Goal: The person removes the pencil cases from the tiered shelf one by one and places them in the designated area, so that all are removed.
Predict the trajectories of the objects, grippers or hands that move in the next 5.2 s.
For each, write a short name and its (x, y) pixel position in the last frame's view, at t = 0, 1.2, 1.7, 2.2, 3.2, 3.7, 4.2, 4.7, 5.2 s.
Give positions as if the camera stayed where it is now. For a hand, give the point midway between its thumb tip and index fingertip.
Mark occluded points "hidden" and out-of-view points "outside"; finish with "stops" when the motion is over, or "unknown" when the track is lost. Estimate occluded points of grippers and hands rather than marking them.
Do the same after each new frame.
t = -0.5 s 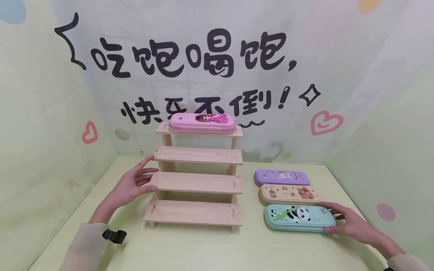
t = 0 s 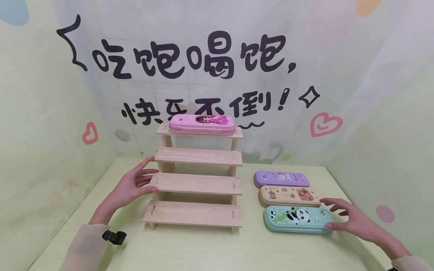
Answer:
pink pencil case with girl picture: (202, 123) (202, 123) (202, 123) (202, 124) (203, 124) (205, 125) (209, 126) (213, 136) (222, 152)
right hand: (326, 213) (257, 149) (230, 123) (226, 124) (224, 126) (226, 125) (232, 127) (238, 136) (248, 152)

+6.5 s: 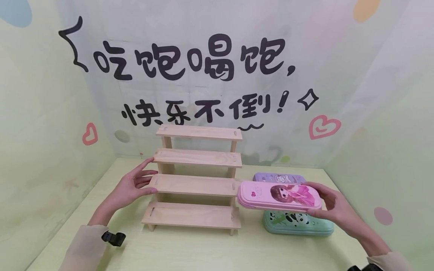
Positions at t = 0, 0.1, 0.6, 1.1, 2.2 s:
pink pencil case with girl picture: (279, 196) (285, 200) (307, 227) (313, 244) (312, 249)
right hand: (307, 198) (313, 203) (336, 229) (341, 244) (338, 248)

